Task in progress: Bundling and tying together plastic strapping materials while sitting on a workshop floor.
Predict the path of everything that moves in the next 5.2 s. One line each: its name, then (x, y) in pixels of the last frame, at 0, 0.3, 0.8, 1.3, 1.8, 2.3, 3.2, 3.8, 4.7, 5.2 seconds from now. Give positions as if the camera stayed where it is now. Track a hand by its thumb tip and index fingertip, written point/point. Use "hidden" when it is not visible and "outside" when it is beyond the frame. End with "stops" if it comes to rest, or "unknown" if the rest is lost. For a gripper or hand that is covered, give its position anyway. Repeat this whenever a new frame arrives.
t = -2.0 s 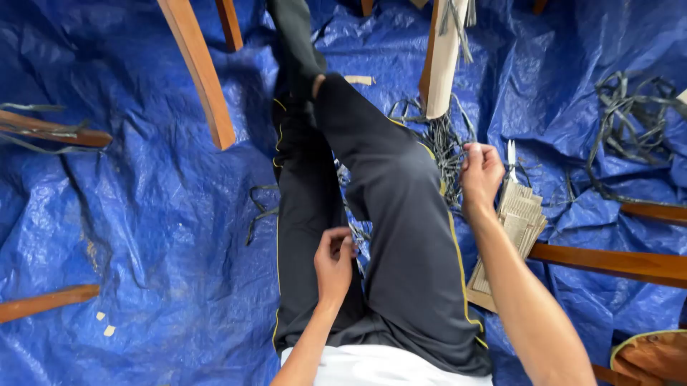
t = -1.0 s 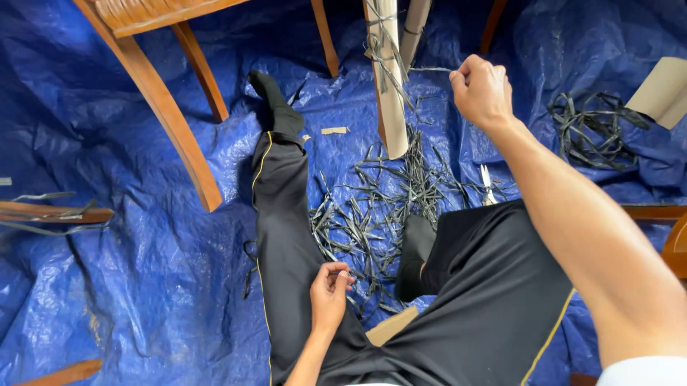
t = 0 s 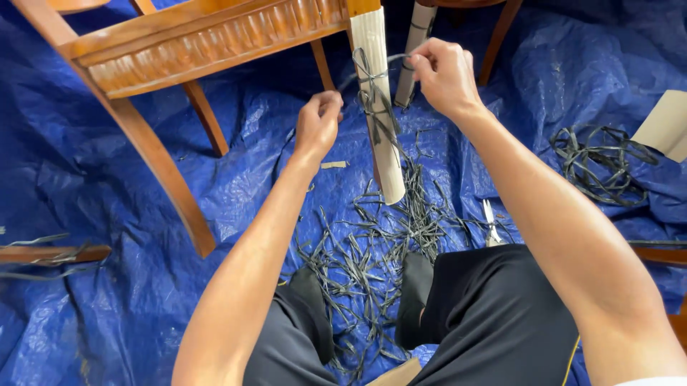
gray plastic strap piece: (389, 60) (391, 47) (346, 47) (363, 41) (381, 49) (367, 32) (366, 54) (367, 47) (371, 44) (363, 45)
left hand: (340, 97)/(340, 98) (342, 48)/(354, 45) (343, 48)/(345, 45) (366, 40)/(362, 31) (384, 52)/(375, 44) (368, 35)/(356, 19) (358, 50)/(349, 61) (332, 45)/(335, 54) (331, 32)/(334, 45) (341, 38)/(341, 43)
right hand: (418, 57)/(417, 60) (400, 48)/(399, 48) (434, 35)/(409, 22) (401, 44)/(391, 34) (379, 32)/(384, 23) (363, 51)/(356, 35) (369, 63)/(375, 49) (382, 46)/(392, 47) (393, 40)/(392, 46) (386, 32)/(388, 35)

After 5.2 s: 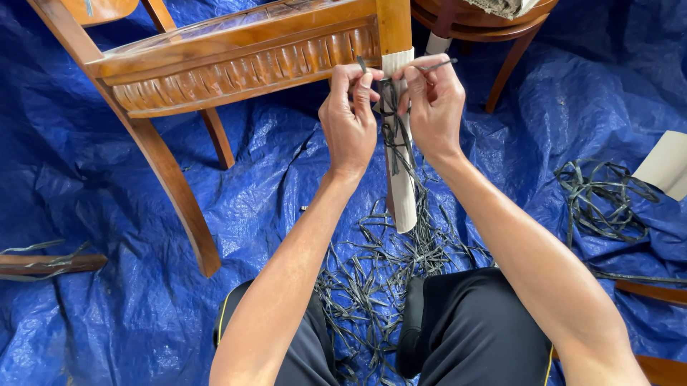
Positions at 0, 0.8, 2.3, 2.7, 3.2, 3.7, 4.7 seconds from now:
gray plastic strap piece: (389, 78) (404, 68) (399, 76) (401, 77) (412, 84) stops
left hand: (368, 71)/(367, 76) (402, 76)/(394, 73) (392, 76)/(405, 59) (390, 75)/(386, 68) (372, 80)/(376, 57) (348, 189)/(351, 186) (363, 228)/(359, 214)
right hand: (411, 67)/(413, 70) (400, 68)/(402, 76) (408, 75)/(413, 77) (404, 79)/(414, 81) (424, 109)/(435, 98) (436, 204)/(439, 196) (426, 196)/(435, 201)

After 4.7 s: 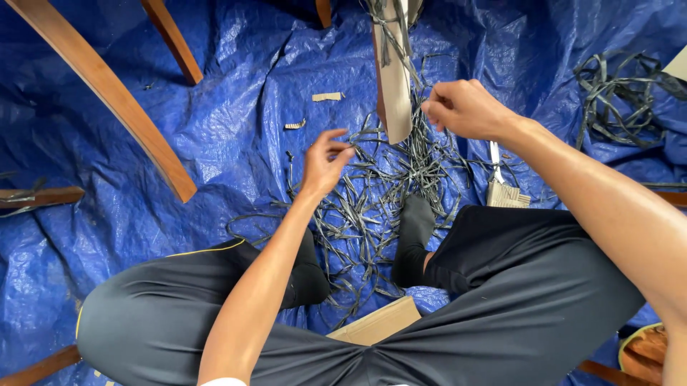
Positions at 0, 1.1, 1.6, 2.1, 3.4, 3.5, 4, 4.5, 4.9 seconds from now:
gray plastic strap piece: (360, 134) (383, 62) (373, 62) (378, 52) (391, 61) (388, 63) (391, 63) (392, 61) (385, 63)
left hand: (353, 151)/(349, 135) (378, 67)/(391, 57) (317, 72)/(316, 73) (348, 88)/(343, 88) (389, 54)/(376, 81) (387, 60)/(375, 94) (370, 68)/(368, 74) (366, 52)/(370, 51) (317, 29)/(336, 51)
right hand: (425, 110)/(436, 116) (408, 62)/(397, 54) (445, 44)/(440, 45) (432, 69)/(418, 64) (392, 77)/(404, 71) (390, 84)/(400, 73) (413, 68)/(422, 67) (418, 73)/(419, 65) (426, 73)/(423, 70)

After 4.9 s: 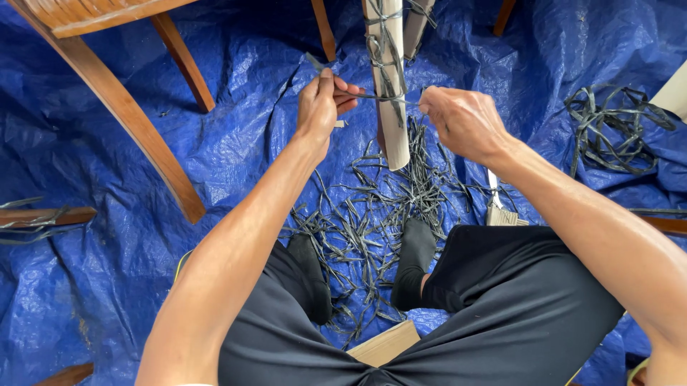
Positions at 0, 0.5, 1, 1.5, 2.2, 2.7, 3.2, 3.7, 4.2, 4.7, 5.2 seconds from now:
gray plastic strap piece: (389, 99) (393, 94) (390, 97) (390, 87) (395, 89) (392, 93) (394, 90) (394, 95) (392, 91) (397, 94) (403, 84)
left hand: (326, 69)/(343, 88) (352, 78)/(359, 103) (387, 100)/(381, 114) (415, 87)/(393, 56) (388, 110)/(389, 94) (392, 100)/(388, 91) (377, 90)/(358, 67) (400, 105)/(386, 105) (394, 107)/(384, 104) (379, 105)/(377, 103) (351, 112)/(338, 99)
right hand: (426, 108)/(423, 106) (414, 95)/(410, 85) (397, 89)/(400, 86) (398, 100)/(393, 89) (397, 86)/(405, 87) (401, 98)/(401, 85) (403, 96)/(405, 89) (403, 96)/(404, 95) (397, 93)/(395, 87) (409, 88)/(415, 92) (415, 96)/(431, 96)

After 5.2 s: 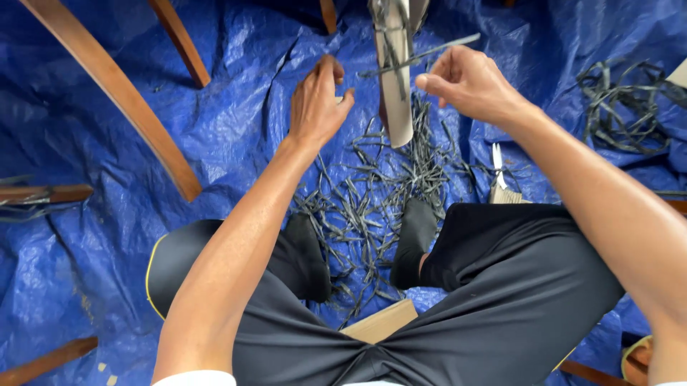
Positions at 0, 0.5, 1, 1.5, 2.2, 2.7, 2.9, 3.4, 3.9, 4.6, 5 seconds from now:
gray plastic strap piece: hidden (322, 167) (338, 171) (338, 138) (508, 53) (385, 84) (379, 83) (382, 91) (388, 92) (381, 108) (389, 108)
left hand: (351, 90)/(338, 75) (344, 194)/(339, 185) (355, 194)/(343, 184) (350, 146)/(339, 140) (357, 91)/(356, 84) (380, 89)/(383, 78) (367, 85)/(364, 84) (367, 94)/(363, 96) (369, 102)/(365, 104) (373, 123)/(370, 121) (393, 116)/(391, 116)
right hand: (419, 72)/(435, 73) (420, 134)/(437, 132) (425, 140)/(442, 140) (420, 135)/(424, 138) (515, 31)/(498, 52) (418, 85)/(413, 84) (418, 78)/(417, 78) (432, 104)/(408, 107) (413, 98)/(409, 91) (402, 111)/(395, 101) (394, 101)/(393, 94)

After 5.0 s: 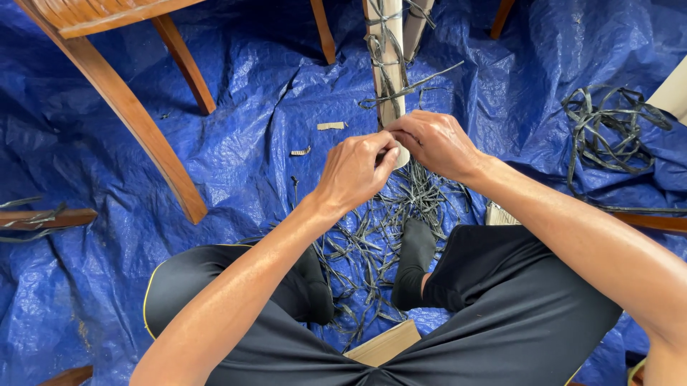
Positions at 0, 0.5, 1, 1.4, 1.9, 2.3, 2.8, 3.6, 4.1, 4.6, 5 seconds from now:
gray plastic strap piece: (391, 142) (385, 142) (388, 139) (388, 127) (395, 119) (390, 120) (376, 128) (377, 119) (384, 123) stops
left hand: (395, 150)/(393, 150) (376, 108)/(373, 114) (386, 118)/(383, 137) (360, 126)/(367, 131) (354, 115)/(357, 118) (349, 115)/(354, 119) (369, 136)/(371, 131) (380, 129)/(379, 112) (386, 129)/(386, 115) (382, 115)/(382, 125) (383, 117)/(384, 126)
right hand: (395, 135)/(394, 129) (390, 145)/(398, 143) (399, 138)/(401, 130) (406, 131)/(414, 124) (425, 125)/(424, 120) (411, 128)/(415, 126) (389, 124)/(395, 118) (383, 119)/(390, 120) (391, 129)/(394, 122) (395, 126)/(400, 121) (392, 124)/(401, 120)

